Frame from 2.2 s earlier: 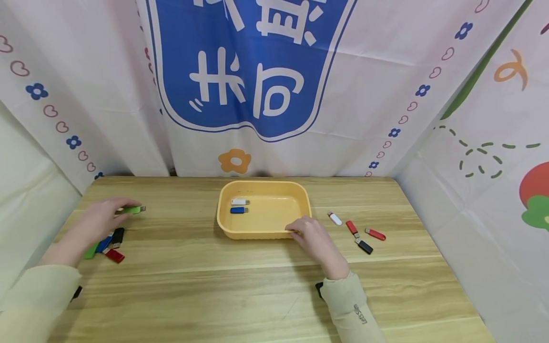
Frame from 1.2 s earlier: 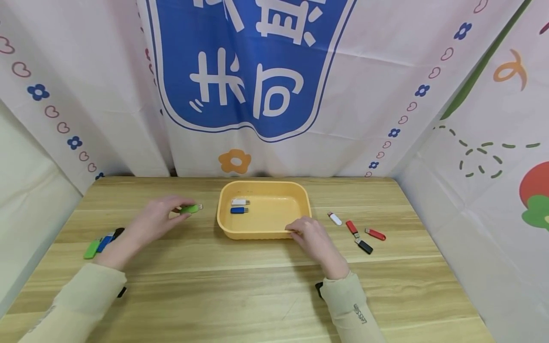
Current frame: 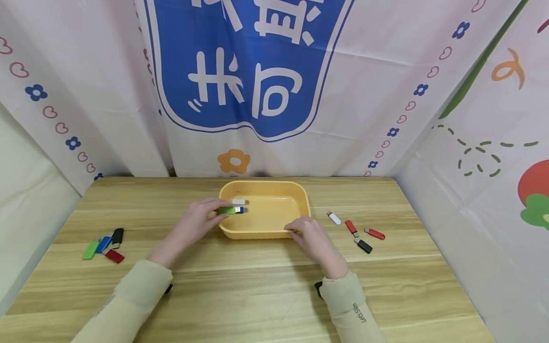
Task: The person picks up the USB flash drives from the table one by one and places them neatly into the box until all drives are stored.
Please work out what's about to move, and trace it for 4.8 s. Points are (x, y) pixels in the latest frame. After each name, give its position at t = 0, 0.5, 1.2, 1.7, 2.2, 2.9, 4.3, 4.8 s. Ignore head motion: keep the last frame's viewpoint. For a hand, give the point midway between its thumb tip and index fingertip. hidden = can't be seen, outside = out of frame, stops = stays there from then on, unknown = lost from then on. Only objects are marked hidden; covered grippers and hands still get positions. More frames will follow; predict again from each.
green USB flash drive: (228, 211) (235, 212) (238, 217) (240, 217) (240, 217) (240, 218) hidden (236, 217)
left hand: (224, 212) (230, 212) (231, 218) (233, 218) (229, 215) (229, 213) (244, 210) (220, 214)

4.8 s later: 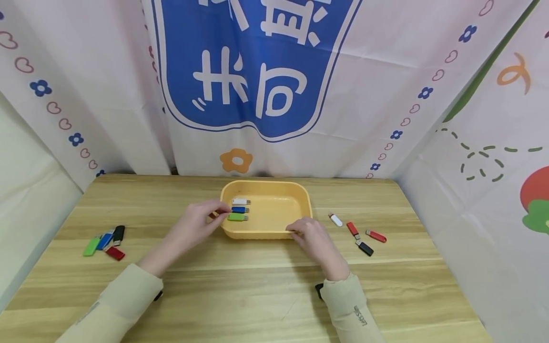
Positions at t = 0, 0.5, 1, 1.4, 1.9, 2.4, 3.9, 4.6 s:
green USB flash drive: (91, 247) (91, 247) (91, 247) (91, 247) (93, 245) (95, 243) (153, 209) (211, 212)
left hand: (223, 214) (173, 216) (107, 223) (89, 236) (91, 243) (90, 242) (146, 209) (205, 213)

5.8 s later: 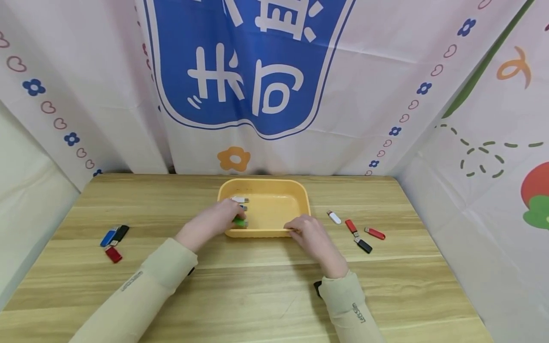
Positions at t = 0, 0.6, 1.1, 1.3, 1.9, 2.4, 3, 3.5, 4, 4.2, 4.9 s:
left hand: (235, 225) (230, 220) (231, 218) (231, 217) (230, 217) (238, 214) (208, 208) (138, 216) (104, 228) (101, 232) (104, 235)

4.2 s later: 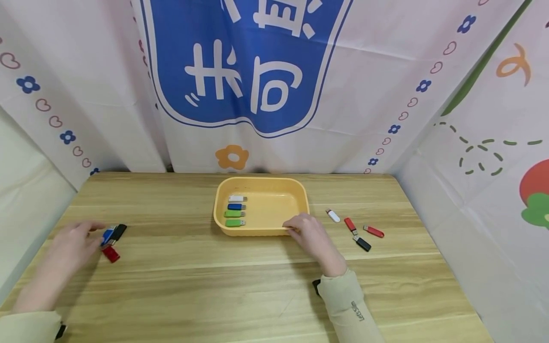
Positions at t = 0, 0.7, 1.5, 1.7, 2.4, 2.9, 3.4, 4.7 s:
blue USB flash drive: (108, 234) (109, 233) (108, 231) (108, 227) (133, 215) (170, 208) (202, 203) (245, 197)
left hand: (98, 231) (101, 235) (103, 231) (106, 227) (131, 215) (165, 209) (195, 204) (240, 198)

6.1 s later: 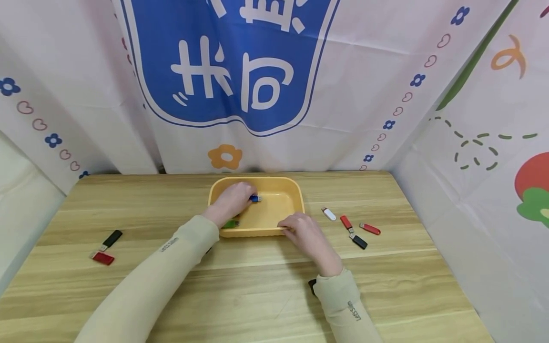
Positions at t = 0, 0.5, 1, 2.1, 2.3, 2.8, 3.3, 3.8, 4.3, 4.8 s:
left hand: (245, 199) (246, 198) (246, 198) (249, 202) (239, 205) (204, 208) (136, 220) (97, 231) (105, 238) (106, 238)

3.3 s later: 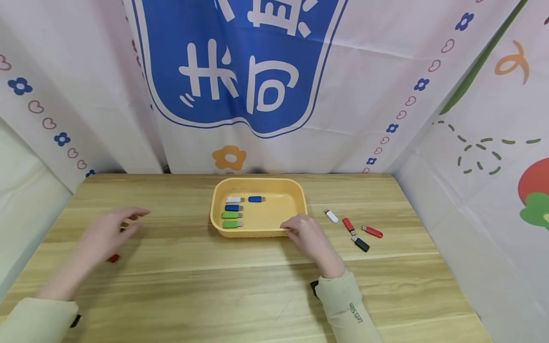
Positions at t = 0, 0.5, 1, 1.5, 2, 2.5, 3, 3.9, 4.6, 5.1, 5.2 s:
black USB flash drive: (117, 237) (117, 237) (114, 239) (115, 238) (119, 236) (127, 229) (139, 221) (180, 211) (210, 203) (228, 203) (232, 203)
left hand: (141, 219) (104, 229) (111, 236) (112, 236) (111, 235) (119, 230) (129, 222) (170, 211) (200, 203) (218, 204) (222, 204)

